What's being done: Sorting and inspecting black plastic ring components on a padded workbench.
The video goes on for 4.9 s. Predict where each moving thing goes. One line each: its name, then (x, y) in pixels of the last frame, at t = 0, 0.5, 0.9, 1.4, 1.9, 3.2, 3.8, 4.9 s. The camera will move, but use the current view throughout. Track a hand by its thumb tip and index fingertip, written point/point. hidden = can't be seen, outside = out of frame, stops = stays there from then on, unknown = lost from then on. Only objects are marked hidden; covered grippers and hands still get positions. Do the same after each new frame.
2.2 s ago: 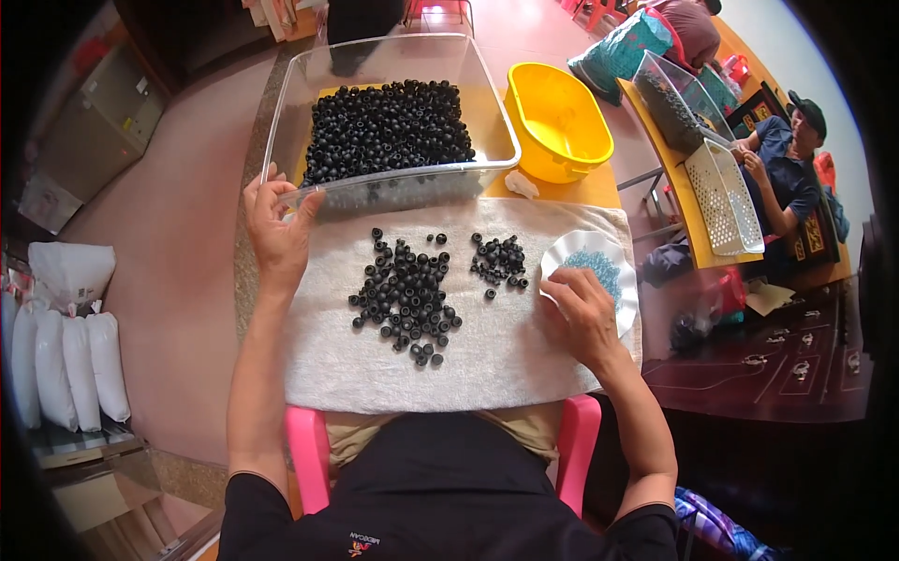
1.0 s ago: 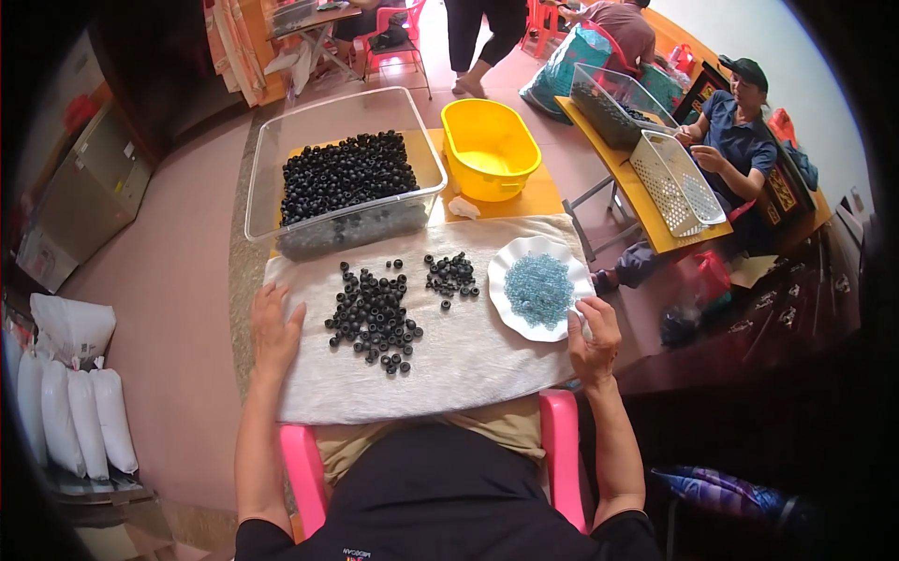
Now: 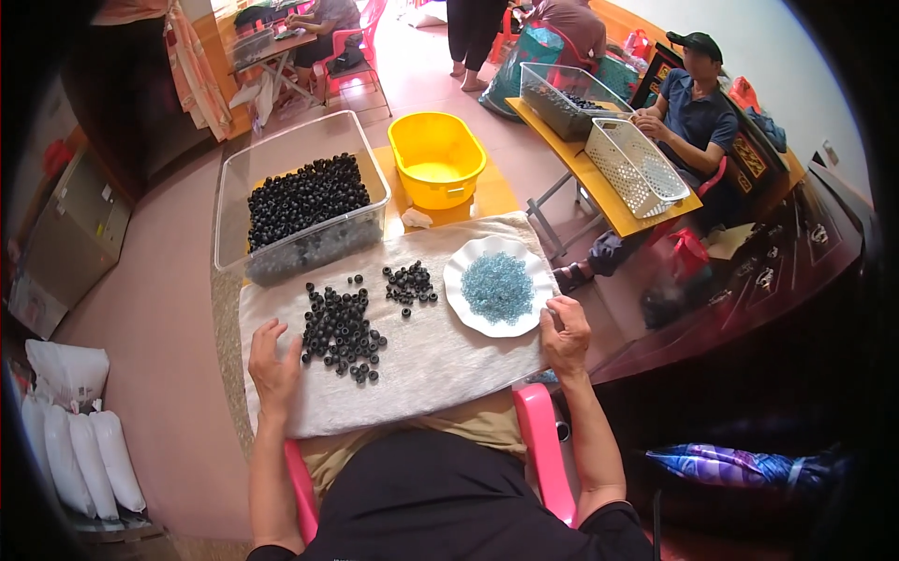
left hand: (295, 342)/(282, 327) (305, 343)/(295, 331) (309, 343)/(299, 331) (308, 345)/(299, 335) (306, 344)/(297, 335) (348, 358)/(342, 349) (353, 359)/(345, 354) (355, 361)/(347, 355)
right hand: (546, 314)/(550, 303) (547, 313)/(551, 303) (547, 312)/(551, 302) (548, 314)/(551, 303) (547, 311)/(551, 301) (415, 324)/(411, 314) (416, 309)/(411, 303) (420, 319)/(412, 312)

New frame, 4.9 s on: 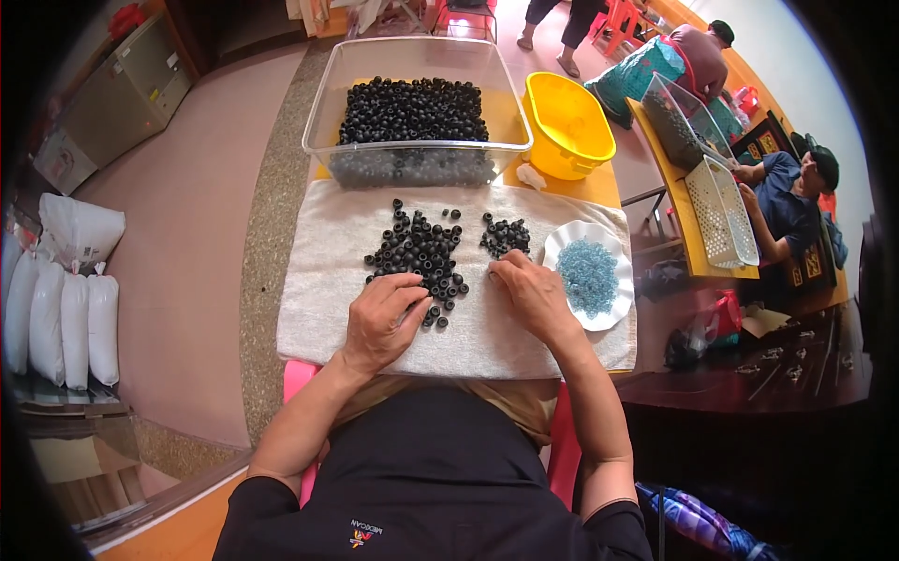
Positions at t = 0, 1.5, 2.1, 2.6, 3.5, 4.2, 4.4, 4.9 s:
black plastic ring: (493, 275) hidden hidden hidden hidden hidden hidden (512, 358)
tiny translucent blue piece: hidden hidden hidden hidden hidden (588, 313) (592, 312) (530, 356)
left hand: (425, 301)/(421, 292) (481, 345)/(485, 345) (489, 349)/(491, 349) (491, 352)/(492, 352) (495, 352)/(496, 352) (496, 354)/(498, 352) (496, 355)/(497, 352) (503, 364)/(512, 355)
right hand: (504, 279)/(497, 268) (583, 331)/(593, 315) (586, 334)/(590, 318) (582, 330)/(586, 314) (586, 337)/(585, 329) (590, 313)/(594, 306) (593, 312)/(599, 306) (538, 344)/(540, 343)

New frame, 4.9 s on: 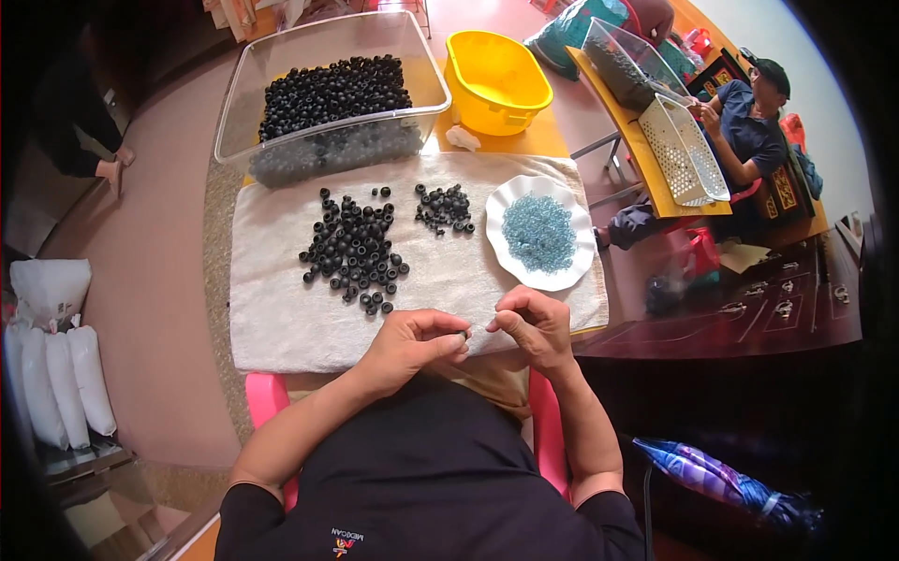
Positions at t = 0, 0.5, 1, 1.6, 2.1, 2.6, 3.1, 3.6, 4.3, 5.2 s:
black plastic ring: (465, 334) (459, 329) (452, 319) (459, 323) (458, 326) (456, 329) (453, 325) (447, 320) (438, 313) (437, 312)
tiny translucent blue piece: (489, 327) (464, 327) (454, 329) (462, 320) hidden hidden hidden hidden hidden hidden
left hand: (458, 341)/(468, 329) (452, 332)/(456, 324) (442, 317)/(445, 310) (451, 331)/(453, 322) stops
right hand: (495, 314)/(497, 311) (465, 328)/(466, 327) (458, 336)/(453, 319) (464, 323)/(461, 321) (461, 319)/(461, 329) (468, 322)/(458, 336) (461, 320)/(451, 331) (450, 338)/(445, 313) (455, 286)/(452, 272) (453, 264)/(451, 257)

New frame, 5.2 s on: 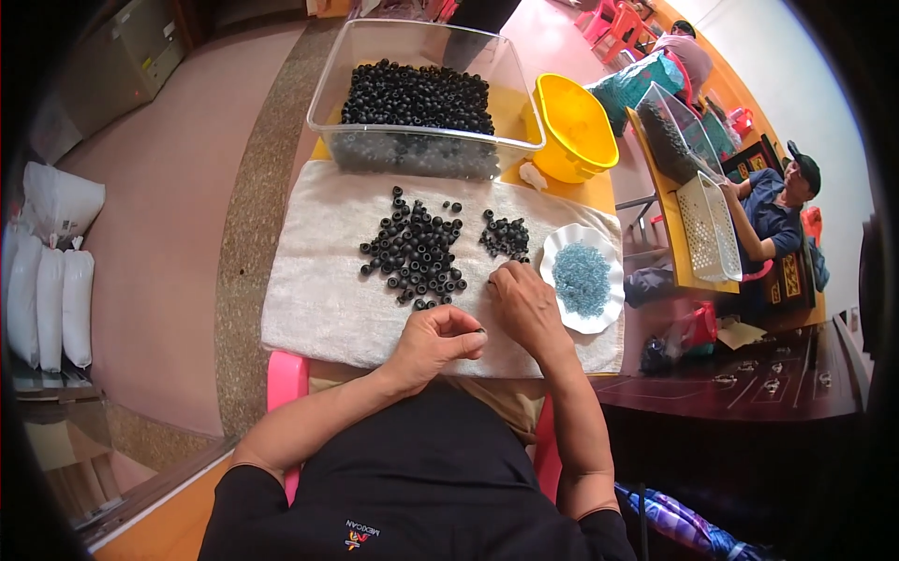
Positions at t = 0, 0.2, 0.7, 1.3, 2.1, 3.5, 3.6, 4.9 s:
small black plastic insert: (489, 280) hidden hidden hidden (479, 305) (493, 320) (492, 325) (486, 333)
left hand: (480, 338)/(478, 330) (478, 338)/(477, 329) (478, 336)/(475, 329) (475, 336)/(472, 328) (476, 337)/(482, 311) (474, 333)/(479, 325) stops
right hand: (499, 290)/(498, 283) (499, 292)/(494, 282) (495, 292)/(487, 282) (489, 291)/(482, 282) (480, 309)/(483, 303) (496, 327)/(490, 323) (495, 328)/(490, 324) (492, 338)/(487, 332)

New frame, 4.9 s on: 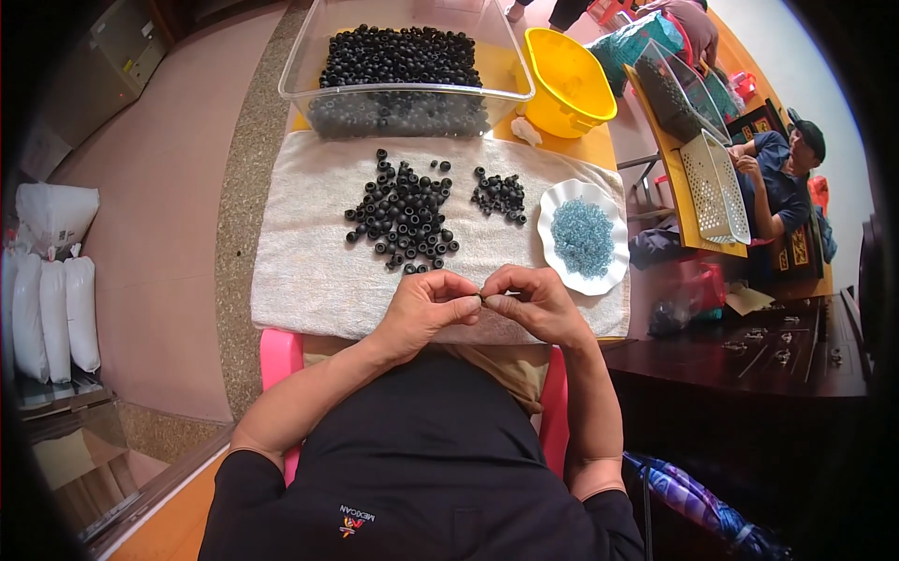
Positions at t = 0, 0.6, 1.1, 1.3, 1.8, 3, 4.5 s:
black plastic ring: (480, 297) (477, 291) (478, 289) (476, 288) (478, 287) (493, 278) (483, 287)
right hand: (489, 303)/(484, 297) (484, 299)/(481, 289) (483, 299)/(488, 283) (476, 304)/(490, 280) (470, 301)/(481, 289) (482, 287)/(497, 268) (473, 298)/(487, 277)

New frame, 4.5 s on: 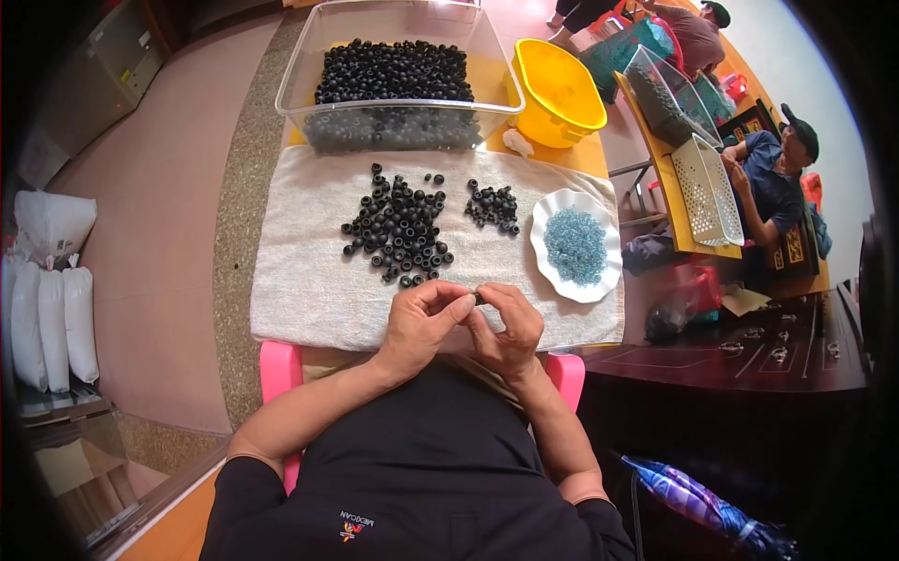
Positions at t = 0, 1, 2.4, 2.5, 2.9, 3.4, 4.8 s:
black plastic ring: (478, 297) (513, 286) (538, 82) stops
left hand: (467, 301)/(471, 296) (464, 305)/(466, 298) (464, 320)/(466, 312) (465, 320)/(467, 313) (468, 320)/(470, 315) (471, 316)/(472, 312) (461, 297)/(469, 288)
right hand: (468, 308)/(481, 288) (499, 290)/(517, 274) (578, 125)/(588, 112) (549, 165)/(554, 153) (489, 240)/(488, 229) (497, 234)/(497, 226) (469, 304)/(474, 292)

